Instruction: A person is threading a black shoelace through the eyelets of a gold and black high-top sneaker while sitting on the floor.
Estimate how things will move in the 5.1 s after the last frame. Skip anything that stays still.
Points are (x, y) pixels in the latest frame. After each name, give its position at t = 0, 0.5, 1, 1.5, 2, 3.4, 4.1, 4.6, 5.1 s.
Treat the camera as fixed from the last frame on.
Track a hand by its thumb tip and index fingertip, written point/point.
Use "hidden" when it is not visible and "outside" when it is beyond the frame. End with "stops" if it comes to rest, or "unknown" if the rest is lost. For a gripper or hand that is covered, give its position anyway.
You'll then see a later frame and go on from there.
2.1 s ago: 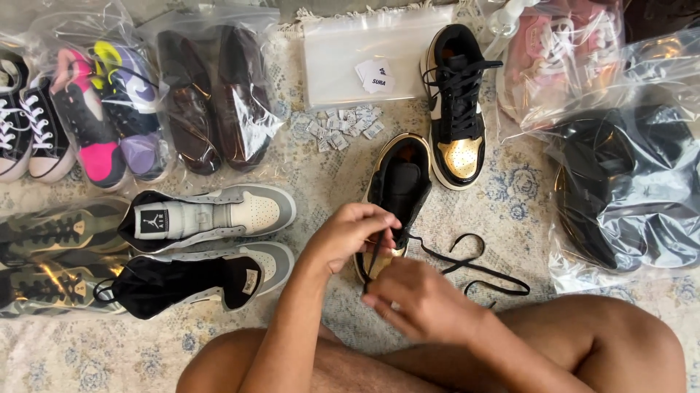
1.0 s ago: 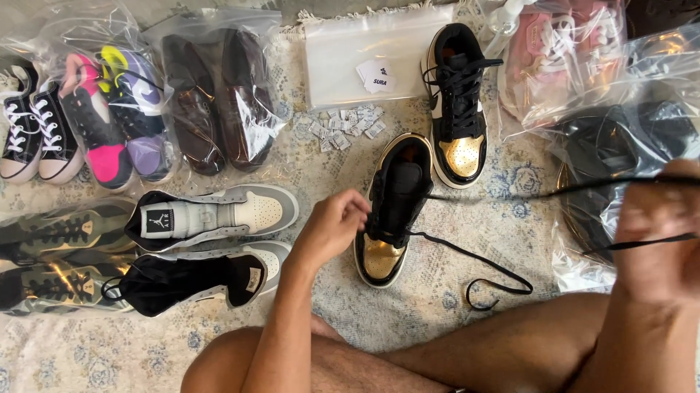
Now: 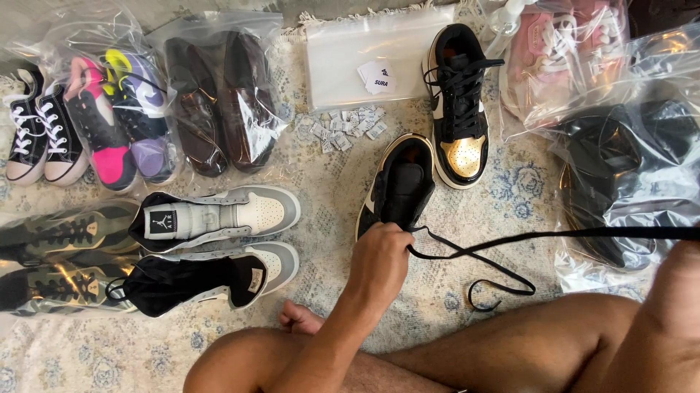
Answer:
black and gold sneaker: (396, 207) (378, 201) (378, 201) (378, 201) (373, 216) (395, 214) (403, 214) (402, 228) (404, 220)
black shoelace: (459, 251) (455, 237) (408, 222) (387, 214) (339, 207) (384, 222) (395, 246) (393, 248) (404, 243)
left hand: (401, 245)/(410, 241) (424, 267)/(425, 275) (412, 266)/(411, 266) (343, 182)/(348, 186) (315, 164)/(324, 162) (378, 206)/(373, 197) (381, 216)/(368, 208) (382, 216)/(366, 214) (386, 238)/(388, 229)
right hand: (697, 236)/(673, 245) (545, 166)/(518, 166) (401, 137)/(391, 138) (408, 225)/(395, 206) (391, 235)/(389, 204) (431, 188)/(432, 188) (448, 194)/(449, 185) (433, 181)/(434, 187) (431, 182)/(431, 187)

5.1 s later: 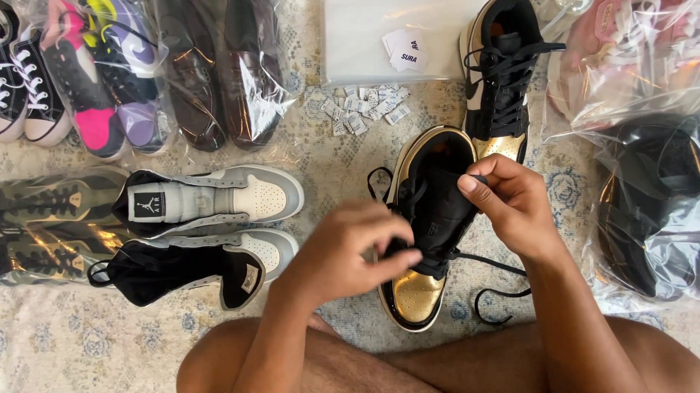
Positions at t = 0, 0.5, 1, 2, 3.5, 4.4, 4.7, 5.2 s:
black and gold sneaker: (429, 229) (435, 251) (441, 264) (439, 254) (437, 250) (436, 259) (445, 252) (455, 241)
black shoelace: (427, 262) (447, 276) (457, 277) (446, 254) (442, 254) (398, 247) (387, 206) (397, 204)
left hand: (406, 253)/(409, 243) (430, 273)/(435, 266) (447, 268)/(445, 265) (431, 243)/(433, 242) (416, 258)/(403, 258) (348, 230)/(346, 241) (341, 200)/(334, 213) (331, 188)/(325, 194)
right hand: (464, 182)/(463, 187) (466, 178)/(464, 186) (451, 179)/(451, 188) (452, 192)/(416, 223) (467, 220)/(466, 201) (465, 223)/(426, 167) (479, 212)/(443, 168) (484, 201)/(457, 178)

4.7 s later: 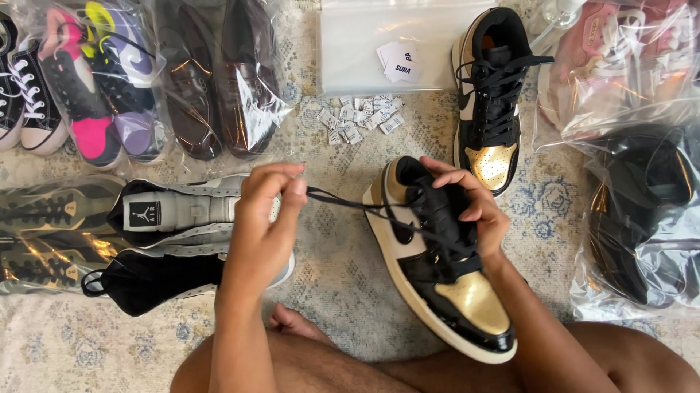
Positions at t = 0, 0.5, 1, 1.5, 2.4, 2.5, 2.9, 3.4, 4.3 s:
black and gold sneaker: (440, 260) (450, 248) (442, 256) (439, 254) (443, 264) (439, 263) (429, 291) (409, 287) (389, 275)
black shoelace: (383, 214) (393, 211) (447, 243) (450, 236) (444, 248) (447, 238) (416, 276) (356, 180) (385, 285)
left hand: (337, 208)/(330, 220) (328, 196)/(322, 201) (440, 282)/(438, 209) (431, 281)/(444, 257) (445, 281)/(462, 269) (440, 276)/(456, 270) (415, 299)/(431, 288) (418, 317)/(416, 286) (406, 283)/(391, 257)
right hand: (474, 219)/(438, 176) (479, 209)/(452, 186) (465, 219)/(444, 199) (466, 183)/(463, 175) (472, 266)/(460, 252) (470, 248)/(467, 244) (419, 268)/(426, 263) (463, 146)/(464, 147) (430, 267)/(402, 270)

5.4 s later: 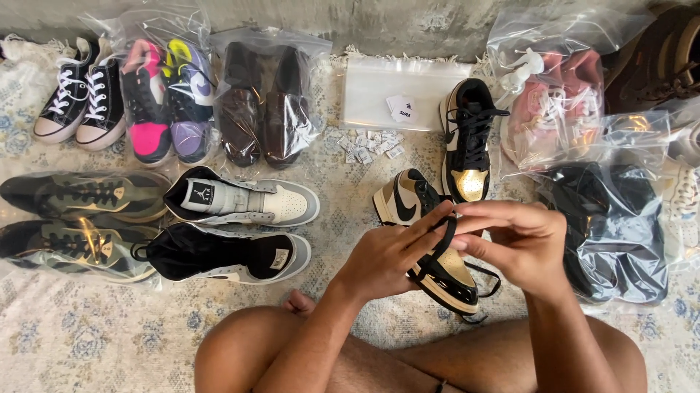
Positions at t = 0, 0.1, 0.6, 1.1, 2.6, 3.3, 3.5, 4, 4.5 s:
black shoelace: (446, 238) (443, 244) (437, 250) (457, 221) (463, 239) (444, 242) (440, 242) (438, 237) (436, 248)
left hand: (428, 260)/(452, 224) (422, 247)/(449, 230) (415, 244)/(456, 235) (429, 238)/(442, 232) (427, 254)/(444, 240) (425, 252)/(435, 242) (417, 250)/(435, 243) (412, 244)/(439, 228) (398, 251)/(439, 226)
right hand: (457, 246)/(459, 208) (467, 252)/(467, 223) (434, 237)/(427, 231) (518, 185)/(518, 185) (487, 236)/(493, 208) (444, 228)/(439, 218) (440, 228)/(437, 221) (447, 227)/(443, 219) (443, 235)/(435, 235)

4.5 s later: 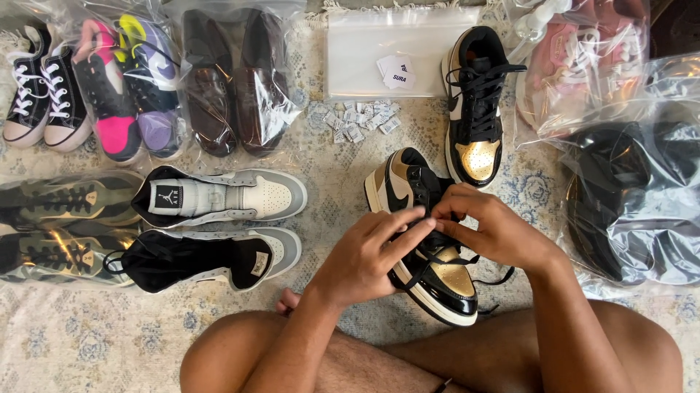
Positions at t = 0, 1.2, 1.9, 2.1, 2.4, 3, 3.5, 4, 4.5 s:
black and gold sneaker: (422, 238) (416, 248) (420, 250) (420, 252) (419, 253) (406, 239) (408, 221) stops
black shoelace: (433, 242) (422, 253) (419, 246) (423, 247) (423, 249) (409, 230) (401, 246) (401, 246) (395, 251)
left hand: (391, 246)/(434, 220) (361, 260)/(425, 218) (387, 292)/(408, 214) (388, 291)/(410, 217) (387, 286)/(403, 215) (342, 227)/(365, 198) (409, 190)/(395, 170) (408, 204)/(384, 185) (386, 236)/(372, 211)
right hand: (441, 227)/(431, 227) (435, 237)/(438, 240) (439, 229)/(433, 225) (444, 230)/(437, 225) (449, 222)/(442, 217) (440, 210)/(433, 210) (426, 222)/(427, 221) (421, 225)/(422, 223) (422, 227)/(424, 226)

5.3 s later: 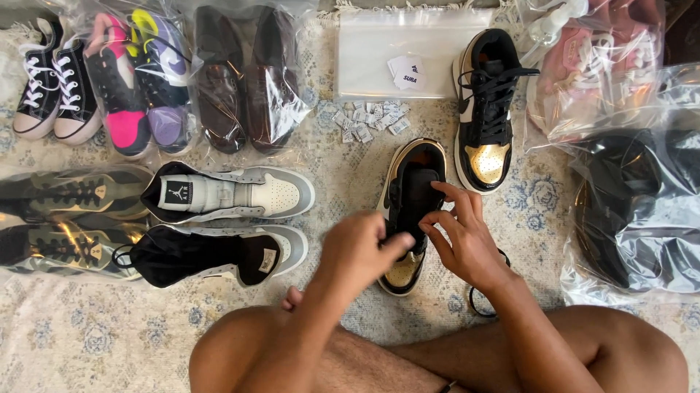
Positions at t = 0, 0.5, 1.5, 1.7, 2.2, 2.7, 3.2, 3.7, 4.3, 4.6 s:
black shoelace: (400, 240) (397, 242) (382, 231) (392, 229) (393, 229) (392, 228) (408, 239) (419, 248) (429, 245) (444, 246)
left hand: (403, 239)/(380, 239) (391, 253)/(374, 269) (379, 221)/(373, 228) (398, 216)/(384, 220) (405, 214)/(384, 214) (404, 213)/(385, 213) (404, 214)/(386, 213) (403, 214)/(385, 212) (404, 211)/(382, 181) (413, 228)/(402, 229)
right hand: (424, 223)/(426, 222) (430, 224)/(432, 222) (417, 228)/(424, 221) (417, 228)/(425, 224) (418, 226)/(427, 229) (432, 230)/(432, 222) (428, 234)/(444, 219) (432, 255)/(438, 240) (465, 266)/(467, 262) (484, 255)/(495, 231)

